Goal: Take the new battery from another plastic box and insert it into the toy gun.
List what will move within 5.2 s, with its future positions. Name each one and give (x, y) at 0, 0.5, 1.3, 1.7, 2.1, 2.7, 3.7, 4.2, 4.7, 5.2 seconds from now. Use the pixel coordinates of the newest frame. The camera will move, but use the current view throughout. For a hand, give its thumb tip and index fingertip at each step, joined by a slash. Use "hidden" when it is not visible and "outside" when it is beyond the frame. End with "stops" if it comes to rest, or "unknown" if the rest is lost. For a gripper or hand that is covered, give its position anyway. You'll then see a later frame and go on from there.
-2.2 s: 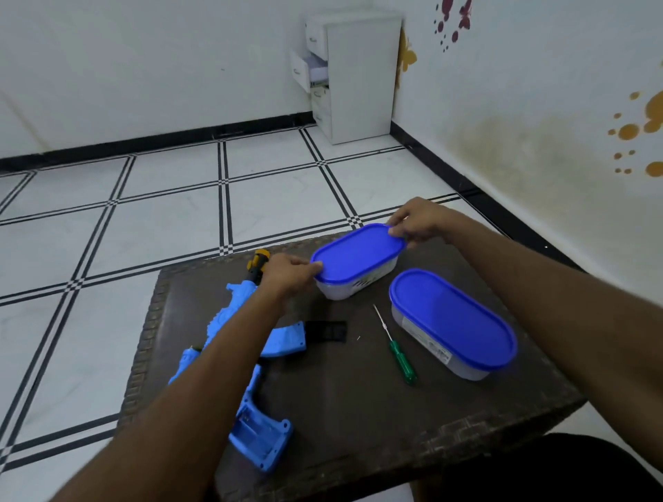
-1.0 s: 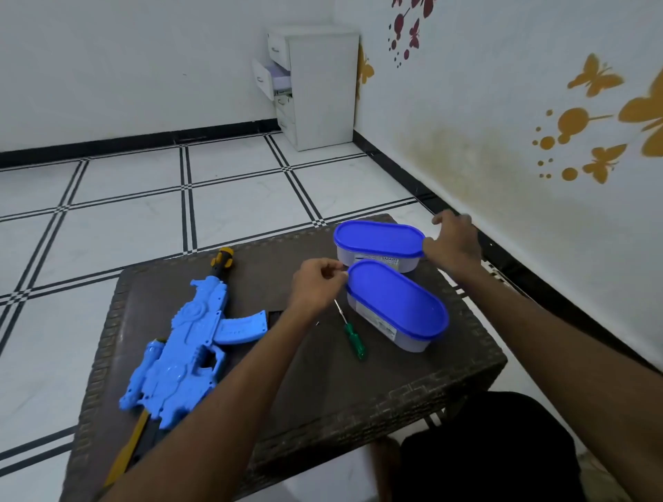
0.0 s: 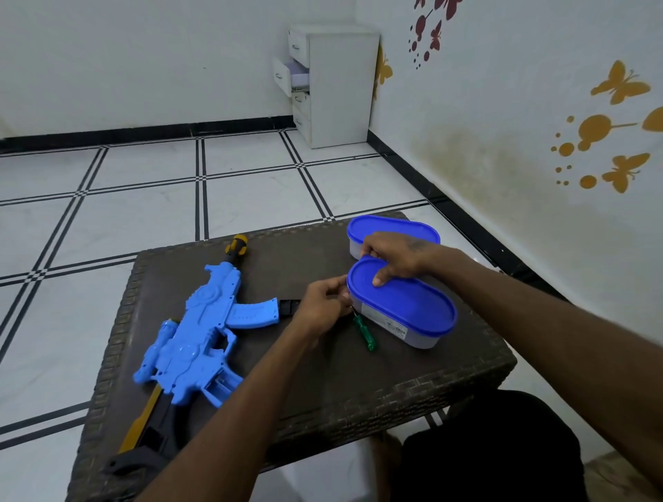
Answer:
blue oval lid: (402, 295) (402, 290) (412, 275) (421, 211) (410, 224) (393, 232) stops
blue toy gun: (201, 333) (201, 333) (201, 333) (201, 333) (201, 333) (201, 333) (201, 333) (201, 333) (217, 319) (219, 319)
white AA battery: hidden hidden hidden hidden hidden hidden (381, 300) (360, 280) (236, 368) (237, 389)
left hand: (349, 295)/(356, 278) (348, 288)/(360, 280) (347, 280)/(350, 284) (353, 276)/(355, 278) (346, 274)/(355, 269) (356, 281)/(359, 280) (358, 295)/(352, 285) (314, 287)/(313, 282) (183, 356)/(170, 337) (185, 352)/(171, 331)
right hand: (371, 281)/(364, 258) (371, 276)/(371, 252) (392, 242)/(385, 228) (456, 207)/(451, 197) (443, 223)/(434, 227) (428, 265)/(411, 256) (389, 309)/(372, 294) (365, 287)/(343, 272) (241, 373)/(222, 362) (236, 393)/(227, 387)

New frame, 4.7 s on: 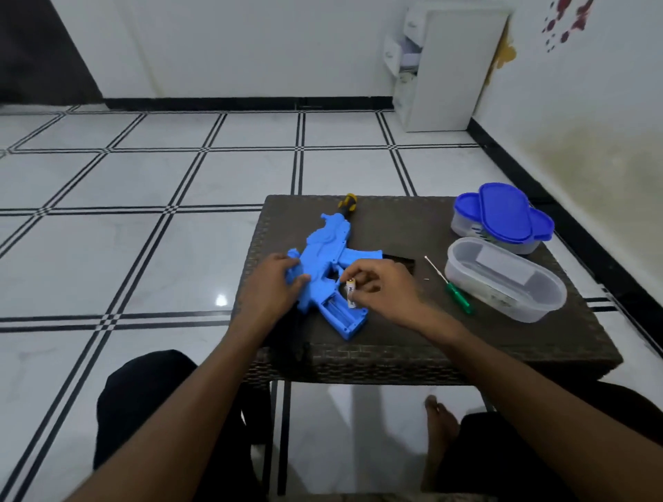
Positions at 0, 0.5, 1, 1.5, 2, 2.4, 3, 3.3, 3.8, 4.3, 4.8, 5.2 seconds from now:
white AA battery: (351, 292) (350, 309) (346, 311) (342, 309) (353, 311) stops
red and white AA battery: hidden hidden hidden hidden hidden hidden hidden (458, 225) (373, 281) (347, 309) (346, 311) (352, 315)
right hand: (353, 298)/(342, 284) (348, 312)/(342, 305) (355, 322)/(350, 315) (356, 319)/(350, 293) (454, 240)/(448, 237) (463, 266)/(451, 266) (465, 263)/(465, 269) (463, 228)/(450, 220) (372, 287)/(370, 271) (352, 319)/(346, 311) (354, 318)/(342, 301) (338, 307)/(334, 284)

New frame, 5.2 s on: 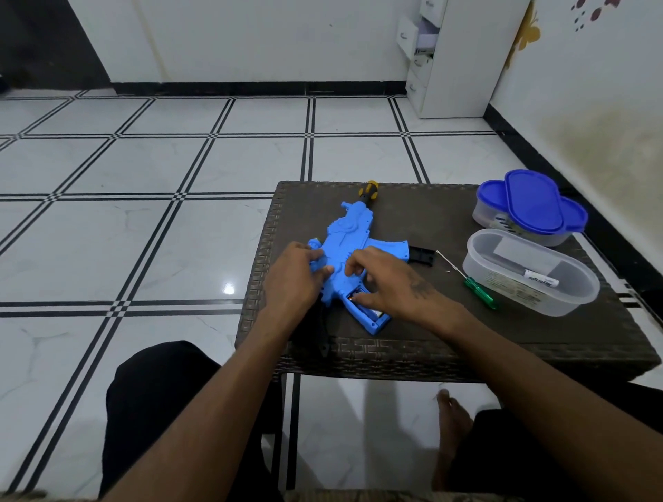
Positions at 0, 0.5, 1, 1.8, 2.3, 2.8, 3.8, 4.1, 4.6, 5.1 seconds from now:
white AA battery: (542, 278) (536, 276) (531, 274) (493, 241) (407, 263) (377, 288) (358, 298) (360, 301) (363, 306) (367, 307)
right hand: (354, 300)/(349, 275) (434, 246)/(427, 245) (535, 280)/(513, 264) (485, 251)/(491, 241) (416, 265)/(415, 249) (372, 287)/(371, 275) (352, 305)/(340, 290) (354, 298)/(350, 301) (371, 294)/(352, 300) (379, 303)/(351, 302)

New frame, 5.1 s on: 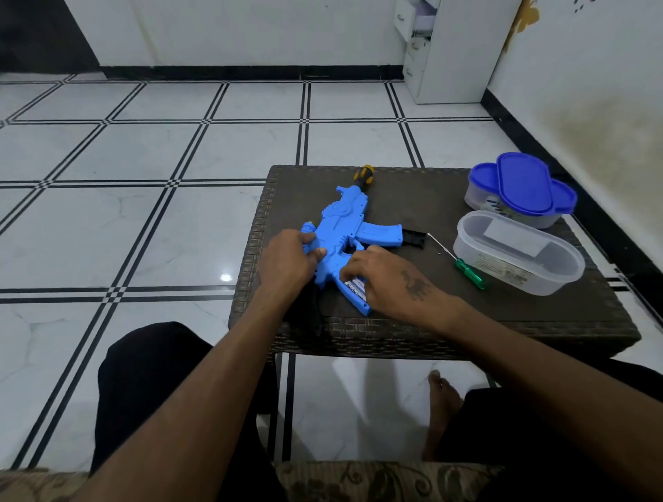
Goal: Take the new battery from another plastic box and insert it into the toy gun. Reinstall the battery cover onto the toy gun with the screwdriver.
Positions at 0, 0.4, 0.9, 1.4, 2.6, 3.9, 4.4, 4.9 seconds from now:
black battery cover: (413, 238) (413, 238) (406, 231) (397, 253) (367, 280) (373, 280) (367, 282) (366, 281)
right hand: (369, 283)/(342, 282) (372, 279)/(346, 284) (410, 238)/(408, 225) (387, 251)/(383, 251) (371, 299)/(373, 276) (381, 291)/(380, 275) (382, 301)/(375, 279) (388, 293)/(370, 280)

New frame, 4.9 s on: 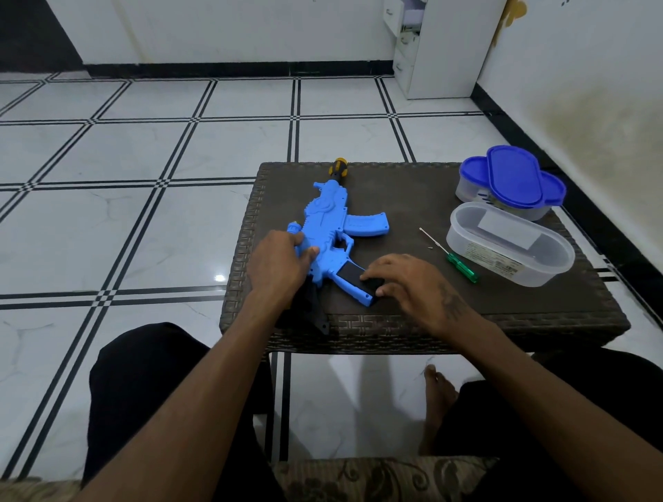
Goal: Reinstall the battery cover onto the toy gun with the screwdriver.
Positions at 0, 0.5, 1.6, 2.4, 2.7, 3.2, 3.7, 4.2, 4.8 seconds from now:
right hand: (381, 290)/(362, 276) (387, 292)/(361, 275) (395, 294)/(360, 277) (377, 293)/(359, 280) (377, 299)/(360, 280) (384, 300)/(370, 285) (376, 294)/(367, 284) (387, 291)/(365, 273) (389, 300)/(369, 286)

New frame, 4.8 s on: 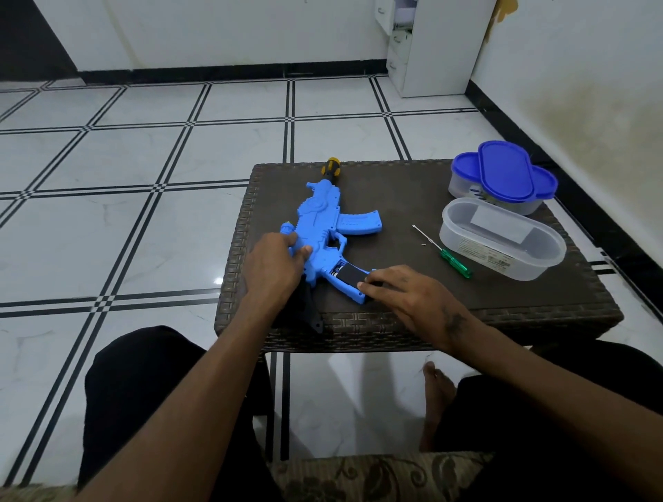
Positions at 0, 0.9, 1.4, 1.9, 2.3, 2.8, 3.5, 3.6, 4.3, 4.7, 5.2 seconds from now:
left hand: (308, 244)/(290, 230) (308, 243)/(292, 230) (308, 244)/(292, 233) (309, 244)/(293, 232) (308, 244)/(292, 231) (308, 244)/(293, 231) (309, 243)/(293, 231) (308, 244)/(292, 231) (310, 244)/(295, 235) (357, 279)/(292, 231) (358, 279)/(291, 230)
right hand: (383, 297)/(363, 284) (403, 296)/(353, 275) (372, 293)/(352, 273) (370, 287)/(346, 276) (387, 292)/(355, 276) (382, 293)/(366, 280) (379, 293)/(355, 284) (379, 288)/(356, 285) (374, 288)/(357, 273) (369, 286)/(371, 274) (433, 246)/(423, 235)

